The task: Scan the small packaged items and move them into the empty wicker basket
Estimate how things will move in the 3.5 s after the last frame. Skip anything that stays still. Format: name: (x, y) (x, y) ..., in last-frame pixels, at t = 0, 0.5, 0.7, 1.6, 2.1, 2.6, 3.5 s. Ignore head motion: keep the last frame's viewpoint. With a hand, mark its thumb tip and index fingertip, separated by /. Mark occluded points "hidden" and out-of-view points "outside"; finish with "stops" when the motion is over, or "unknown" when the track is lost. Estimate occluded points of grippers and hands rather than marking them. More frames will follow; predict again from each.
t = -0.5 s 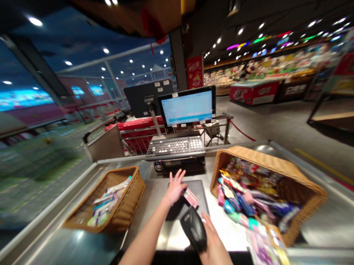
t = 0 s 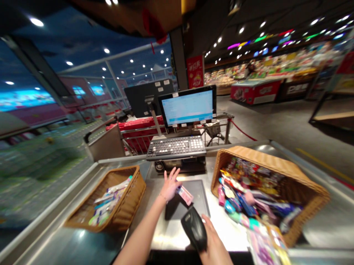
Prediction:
black handheld barcode scanner: hidden (194, 229) (194, 229) (187, 231) (183, 231) (181, 231) (179, 235)
small pink and white packet: (185, 195) (181, 193) (181, 193) (174, 190) (169, 191) (164, 191) (161, 191)
left hand: (179, 187)/(181, 185) (173, 186)/(176, 184) (172, 186)/(175, 185) (164, 184)/(167, 183) (159, 185)/(161, 184) (154, 186)/(157, 184) (150, 187)/(154, 184)

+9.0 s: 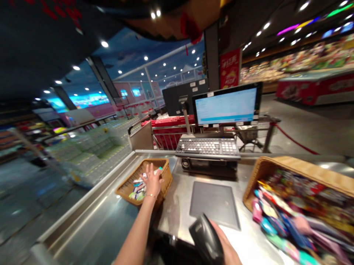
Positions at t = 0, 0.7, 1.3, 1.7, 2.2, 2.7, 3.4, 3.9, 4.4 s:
black handheld barcode scanner: (206, 237) (210, 239) (213, 240) (218, 238) (225, 234) (241, 237) (254, 243) (259, 244) (253, 242)
left hand: (162, 180)/(162, 171) (175, 182)/(175, 173) (187, 185)/(189, 176) (199, 189)/(201, 179) (214, 194)/(217, 184) (230, 198)/(235, 189) (270, 204)/(274, 202) (282, 203)/(280, 203) (256, 184)/(258, 185)
right hand: (206, 249)/(204, 222) (208, 250)/(208, 223) (218, 248)/(214, 223) (220, 247)/(217, 223) (231, 248)/(226, 222) (244, 248)/(239, 222) (260, 257)/(254, 226) (266, 261)/(260, 229) (255, 257)/(255, 224)

